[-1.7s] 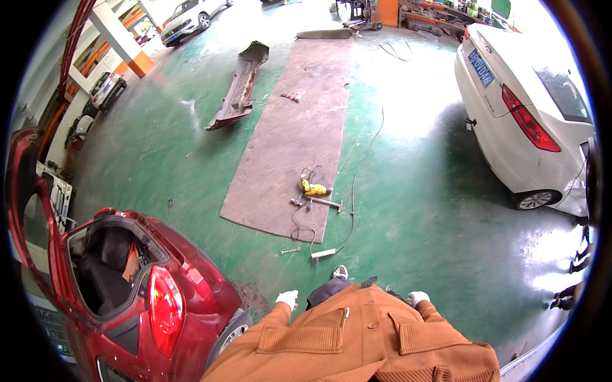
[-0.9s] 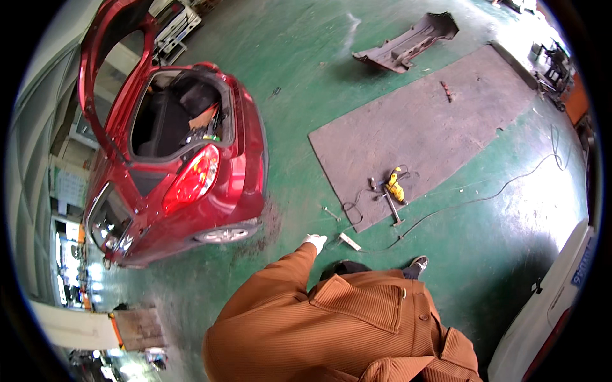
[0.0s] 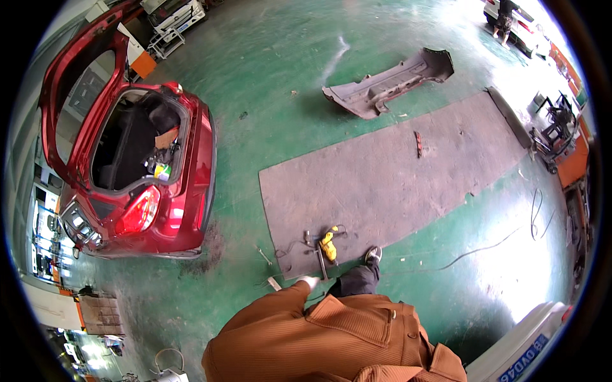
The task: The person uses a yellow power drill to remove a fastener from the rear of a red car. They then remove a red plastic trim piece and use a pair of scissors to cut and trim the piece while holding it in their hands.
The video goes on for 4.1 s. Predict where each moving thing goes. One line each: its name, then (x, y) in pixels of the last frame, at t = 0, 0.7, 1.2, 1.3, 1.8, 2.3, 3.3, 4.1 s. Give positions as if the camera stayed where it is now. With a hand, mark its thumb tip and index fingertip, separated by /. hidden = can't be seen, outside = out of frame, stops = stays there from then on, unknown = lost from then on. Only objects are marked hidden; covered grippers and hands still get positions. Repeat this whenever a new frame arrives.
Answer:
red plastic reflector trim piece: (418, 144) (418, 144) (418, 144) (418, 144) (418, 144) (413, 147) (379, 80) (328, 85)
left hand: (319, 277)/(314, 282) (319, 230)/(320, 238) (362, 184)/(363, 192) (369, 166)/(369, 173) (389, 151)/(384, 160) (401, 131)/(397, 140) (381, 49)/(366, 55) (347, 80)/(347, 81)
right hand: (408, 323)/(406, 325) (447, 234)/(448, 236) (462, 161)/(462, 162) (461, 145)/(460, 148) (429, 158)/(430, 162) (411, 161)/(415, 166) (397, 87)/(398, 91) (367, 85)/(368, 84)

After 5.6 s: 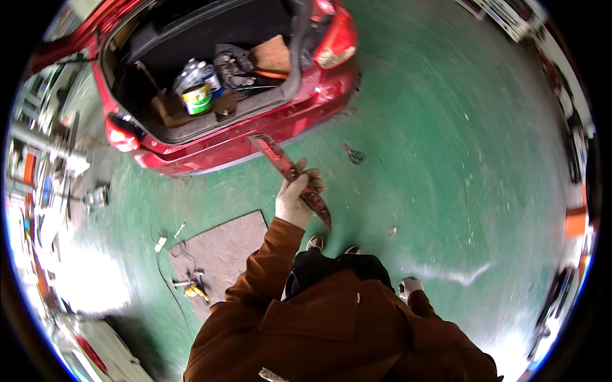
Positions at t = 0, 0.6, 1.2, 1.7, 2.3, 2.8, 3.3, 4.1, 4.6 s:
red plastic reflector trim piece: (293, 178) (336, 177) (350, 200) (355, 228) (365, 213) (344, 166) stops
black-handled scissors: (354, 155) (354, 155) (354, 155) (344, 136) (346, 143) (350, 141) (343, 139) (346, 159) (346, 163)
left hand: (303, 177)/(304, 161) (332, 177)/(328, 172) (342, 211)/(342, 194) (353, 240)/(342, 222) (354, 231)/(342, 216) (326, 182)/(324, 170) (326, 174)/(328, 162) (351, 163)/(330, 158) (347, 160)/(327, 161)
right hand: (399, 285)/(400, 285) (405, 152)/(405, 152) (380, 156)/(380, 154) (347, 150)/(346, 146) (348, 152)/(347, 145) (354, 146)/(351, 140) (350, 147)/(335, 138) (349, 159)/(342, 155) (350, 161)/(341, 158)

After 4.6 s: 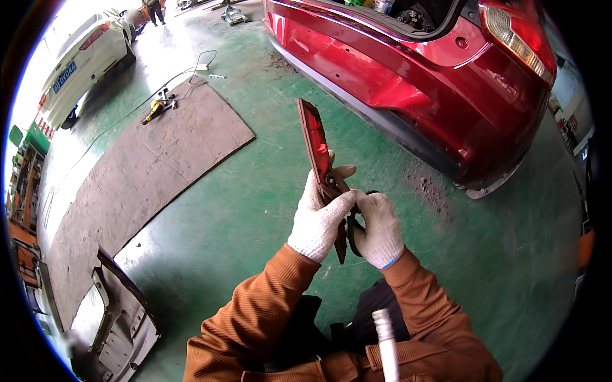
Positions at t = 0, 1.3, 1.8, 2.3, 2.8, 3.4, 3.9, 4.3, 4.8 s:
red plastic reflector trim piece: (324, 177) (321, 177) (317, 171) (325, 169) (326, 165) (323, 161) (313, 162) (316, 165) (317, 165)
left hand: (354, 195)/(332, 154) (358, 189)/(333, 158) (357, 187)/(325, 156) (351, 180)/(329, 153) (347, 182)/(332, 151) (344, 176)/(317, 149) (328, 172)/(320, 153) (304, 162)/(331, 173) (303, 160)/(333, 168)
right hand: (357, 220)/(354, 193) (354, 223)/(352, 201) (347, 224)/(346, 200) (344, 230)/(342, 222) (347, 231)/(341, 223) (343, 218)/(346, 205) (336, 221)/(334, 209) stops

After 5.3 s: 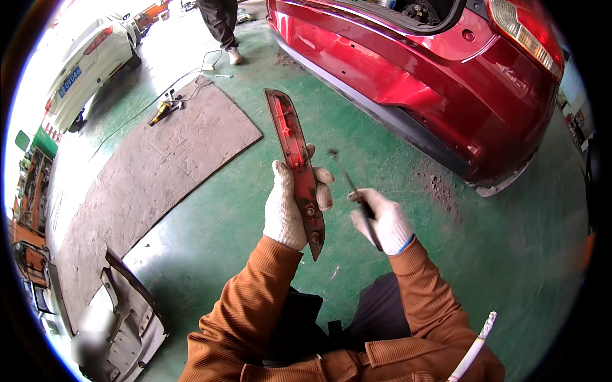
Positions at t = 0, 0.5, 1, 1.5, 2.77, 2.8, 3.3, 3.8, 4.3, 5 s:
red plastic reflector trim piece: (301, 172) (311, 172) (294, 174) (309, 176) (336, 180) (336, 182) (330, 181) (322, 180) stops
black-handled scissors: (360, 199) (355, 199) (329, 197) (362, 190) (371, 205) (371, 205) (364, 206) (354, 208) (351, 209) (356, 197)
left hand: (274, 161)/(311, 149) (292, 165)/(320, 158) (286, 173)/(308, 175) (292, 166)/(318, 160) (362, 180)/(354, 165) (362, 180)/(354, 166) (356, 181)/(349, 167) (345, 180)/(338, 167) (344, 180)/(336, 167) (358, 192)/(335, 165)
right hand: (365, 211)/(362, 195) (358, 210)/(354, 181) (334, 207)/(330, 183) (354, 200)/(355, 178) (376, 217)/(373, 194) (376, 217)/(373, 195) (367, 218)/(366, 195) (355, 218)/(358, 201) (350, 216)/(354, 200) (362, 209)/(359, 183)

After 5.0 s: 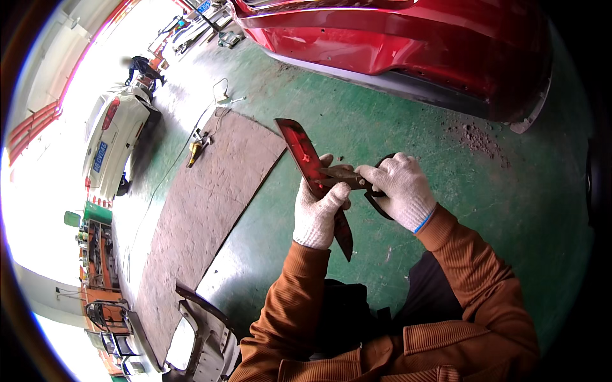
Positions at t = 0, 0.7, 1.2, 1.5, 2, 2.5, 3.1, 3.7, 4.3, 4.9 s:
red plastic reflector trim piece: (318, 183) (330, 186) (328, 188) (323, 184) (307, 188) (292, 184) stops
black-handled scissors: (364, 182) (374, 179) (373, 181) (376, 182) (367, 188) (366, 193) (364, 201) (359, 212) (362, 197) (362, 198)
left hand: (346, 183)/(330, 160) (345, 181)/(354, 180) (344, 179)/(349, 184) (311, 172)/(336, 168) (263, 177)/(317, 155) (259, 180)/(297, 157) (259, 180)/(304, 166) (259, 182)/(300, 170) (265, 179)/(306, 170) (258, 180)/(300, 167)
right hand: (376, 192)/(362, 168) (388, 178)/(372, 165) (382, 186)/(371, 170) (378, 191)/(369, 171) (379, 198)/(364, 174) (379, 203)/(364, 180) (372, 213)/(365, 197) (357, 225)/(356, 210) (367, 206)/(363, 192) (366, 206)/(360, 188)

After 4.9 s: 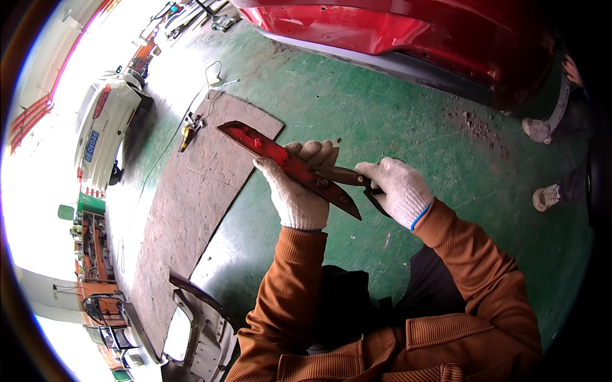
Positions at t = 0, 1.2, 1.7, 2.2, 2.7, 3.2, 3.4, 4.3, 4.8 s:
red plastic reflector trim piece: (292, 167) (277, 167) (270, 166) (275, 167) (276, 168) (271, 171) (270, 168) (260, 177) (240, 183)
black-handled scissors: (364, 180) (368, 183) (359, 195) (360, 211) (360, 208) (368, 173) (366, 174) (362, 197) (354, 207)
left hand: (254, 161)/(300, 147) (235, 171)/(280, 144) (242, 170)/(271, 145) (266, 155)/(271, 140) (259, 158)/(277, 136) (247, 162)/(272, 137) (250, 161)/(272, 139) (232, 170)/(249, 151) (221, 181)/(227, 162)
right hand: (368, 190)/(362, 171) (372, 196)/(359, 173) (361, 204)/(353, 179) (352, 223)/(344, 212) (356, 228)/(344, 228) (375, 189)/(363, 168) (372, 190)/(358, 162) (371, 205)/(354, 185) (362, 216)/(350, 196)

